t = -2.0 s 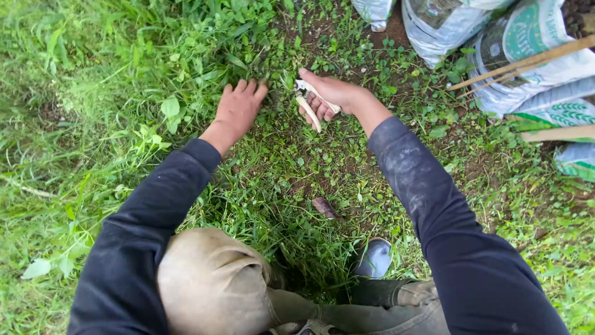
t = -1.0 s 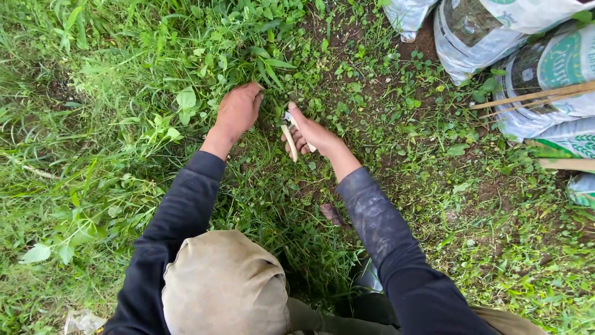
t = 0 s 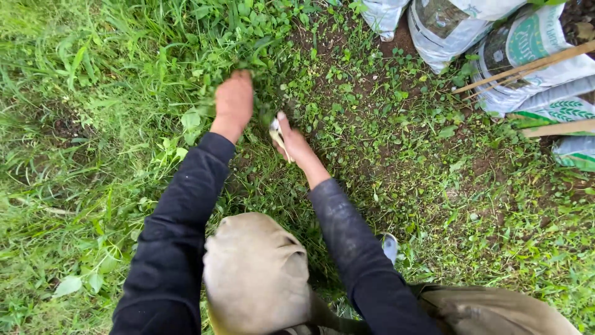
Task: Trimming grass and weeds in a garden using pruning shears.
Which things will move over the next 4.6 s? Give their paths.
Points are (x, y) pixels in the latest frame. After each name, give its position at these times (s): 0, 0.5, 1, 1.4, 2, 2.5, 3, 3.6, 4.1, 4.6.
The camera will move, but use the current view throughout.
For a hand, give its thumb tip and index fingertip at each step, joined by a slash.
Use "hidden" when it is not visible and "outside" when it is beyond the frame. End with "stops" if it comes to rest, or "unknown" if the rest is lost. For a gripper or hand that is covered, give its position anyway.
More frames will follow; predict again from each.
white-handled pruning shears: (277, 132) (280, 103) (263, 94) (262, 123) (241, 109) (237, 113) (238, 101) (240, 99) (250, 119) (232, 110)
bunch of leafy weeds: (242, 61) (273, 53) (253, 53) (183, 39) (197, 53) (193, 52) (191, 54) (175, 50) (198, 56) (198, 61)
left hand: (242, 91)/(245, 78) (275, 81)/(275, 59) (251, 66)/(253, 62) (195, 65)/(190, 63) (213, 79)/(203, 74) (209, 72)/(205, 70) (206, 73)/(206, 65) (189, 73)/(192, 65) (238, 89)/(210, 72) (206, 87)/(205, 85)
right hand: (282, 116)/(272, 141) (294, 86)/(269, 107) (279, 74)/(252, 93) (269, 102)/(252, 131) (246, 84)/(231, 116) (241, 89)/(231, 120) (245, 76)/(232, 104) (247, 74)/(234, 104) (256, 94)/(241, 125) (230, 81)/(224, 118)

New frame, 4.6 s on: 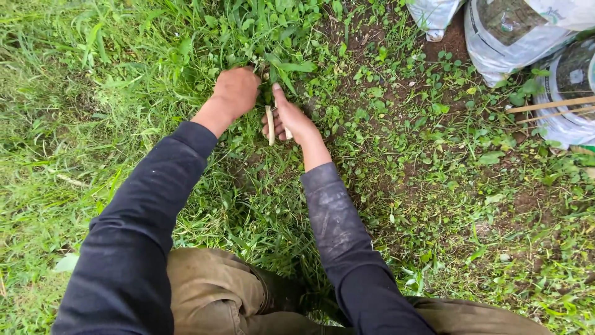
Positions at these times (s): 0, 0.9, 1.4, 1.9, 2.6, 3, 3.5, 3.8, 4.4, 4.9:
white-handled pruning shears: (274, 116) (270, 116) (270, 119) (269, 154) (288, 146) (286, 135) (272, 128) (278, 128) (293, 124) (380, 117)
bunch of leafy weeds: (246, 65) (242, 65) (231, 68) (198, 75) (201, 83) (201, 83) (201, 83) (209, 80) (213, 85) (252, 95)
left hand: (251, 90)/(250, 88) (240, 90)/(240, 87) (233, 88)/(232, 87) (212, 97)/(209, 94) (261, 119)/(259, 115) (254, 119)/(256, 114) (241, 111)/(237, 106) (242, 105)/(245, 83) (227, 101)/(228, 96) (302, 125)/(291, 91)
right hand: (275, 86)/(264, 123) (274, 86)/(262, 120) (274, 90)/(262, 118) (251, 128)/(268, 160) (281, 144)/(281, 154) (273, 128)/(280, 145) (259, 119)/(268, 138) (270, 118)/(272, 137) (280, 122)/(303, 137) (366, 121)/(394, 136)

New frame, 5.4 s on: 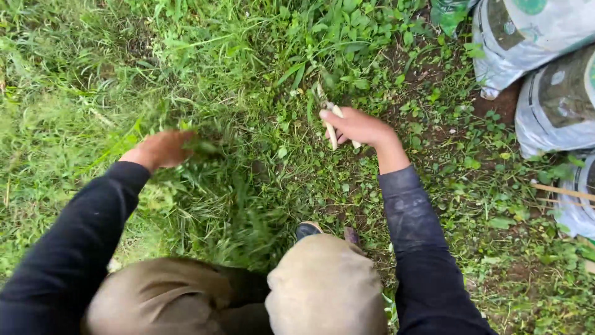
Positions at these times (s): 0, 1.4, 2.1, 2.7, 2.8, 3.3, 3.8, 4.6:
white-handled pruning shears: (331, 115) (337, 189) (301, 163) (291, 138) (286, 125) (278, 118) (282, 117) (276, 121)
bunch of long grass: (265, 47) (265, 47) (265, 47) (265, 47) (194, 88) (187, 75) (183, 71) (184, 64)
left hand: (192, 153)/(194, 138) (311, 152)/(314, 147) (288, 146)/(276, 137) (278, 106)/(261, 93) (274, 103)/(265, 94) (253, 83)/(245, 77) (248, 79)/(246, 72) (250, 75)/(247, 74)
right hand: (322, 113)/(325, 130) (334, 188)/(331, 199) (293, 159)/(295, 168) (282, 128)/(283, 142) (278, 117)/(279, 132) (275, 100)/(269, 122) (277, 103)/(276, 126) (270, 97)/(270, 125)

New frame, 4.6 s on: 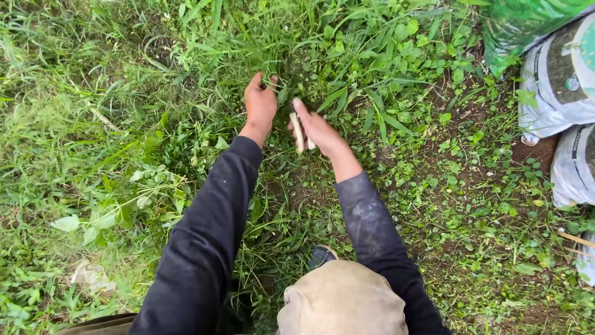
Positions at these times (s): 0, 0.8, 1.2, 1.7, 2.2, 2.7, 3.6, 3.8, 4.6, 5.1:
white-handled pruning shears: (299, 124) (307, 126) (292, 113) (285, 117) (303, 143) (289, 116) (280, 111) (287, 121) (282, 117) (285, 126)
bunch of long grass: (263, 58) (254, 73) (250, 72) (242, 83) (235, 83) (248, 73) (246, 71) (241, 73) (252, 70) (246, 76)
left hand: (275, 75)/(271, 74) (272, 96)/(264, 91) (264, 95)/(262, 91) (260, 109)/(257, 108) (270, 96)/(256, 94) (267, 99)/(257, 91) (261, 102)/(256, 91) (256, 102)/(249, 94) (267, 99)/(261, 94) (258, 104)/(254, 100)
right hand: (298, 99)/(291, 128) (304, 102)/(295, 131) (283, 84)/(286, 112) (278, 92)/(279, 122) (299, 121)/(293, 148) (283, 88)/(282, 116) (276, 79)/(274, 106) (279, 97)/(286, 126) (283, 90)/(277, 117) (281, 100)/(280, 125)

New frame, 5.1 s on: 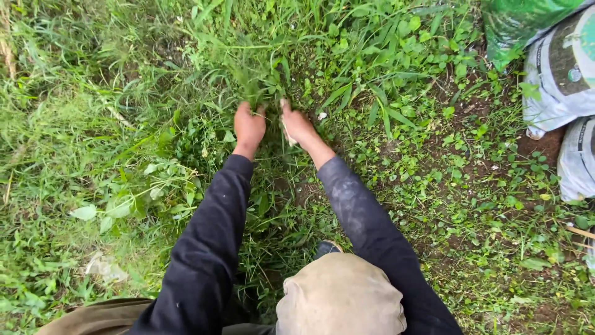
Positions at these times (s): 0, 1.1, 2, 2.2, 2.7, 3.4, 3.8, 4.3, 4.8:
white-handled pruning shears: (287, 127) (302, 89) (290, 67) (292, 62) (283, 59) (302, 91) (305, 55) (310, 44) (305, 80)
bunch of long grass: (248, 78) (256, 25) (267, 6) (263, 6) (262, 5) (272, 17) outside outside (248, 7)
left hand: (261, 105)/(257, 101) (272, 67)/(264, 43) (275, 39)/(270, 29) (272, 37)/(269, 31) (271, 35)/(269, 31) (288, 50)/(289, 43) (294, 5)/(289, 6) (286, 3)/(280, 11) (276, 39)/(274, 22)
right hand: (284, 101)/(283, 125) (293, 82)/(293, 104) (284, 55)/(280, 65) (281, 57)/(284, 76) (278, 46)/(271, 63) (293, 85)/(289, 107) (299, 46)/(291, 63) (299, 37)/(300, 58) (303, 74)/(293, 93)

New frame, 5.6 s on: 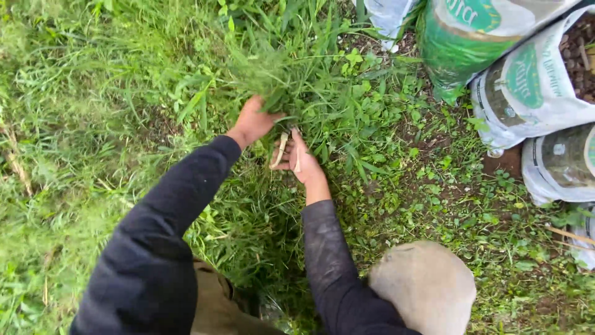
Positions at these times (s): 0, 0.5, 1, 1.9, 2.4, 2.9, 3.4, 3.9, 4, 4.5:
white-handled pruning shears: (288, 143) (282, 163) (283, 143) (287, 175) (277, 134) (260, 106) (259, 134) (261, 104) (260, 108) (266, 121)
bunch of long grass: (265, 82) (273, 77) (271, 73) (184, 53) (258, 63) (244, 51) (219, 57) (219, 56) (216, 53) (255, 53)
left hand: (280, 115)/(278, 101) (283, 100)/(272, 97) (279, 100)/(272, 101) (196, 75)/(197, 70) (264, 86)/(260, 68) (254, 71)/(246, 73) (234, 72)/(228, 71) (233, 77)/(223, 78) (230, 72)/(221, 72) (257, 76)/(251, 60)
right hand: (296, 127)/(274, 142) (291, 140)/(278, 163) (290, 122)/(283, 146) (269, 168)/(280, 181) (272, 126)/(266, 132) (260, 93)/(251, 101) (250, 131)/(249, 147) (255, 95)/(256, 114) (253, 97)/(251, 116) (263, 111)/(252, 123)

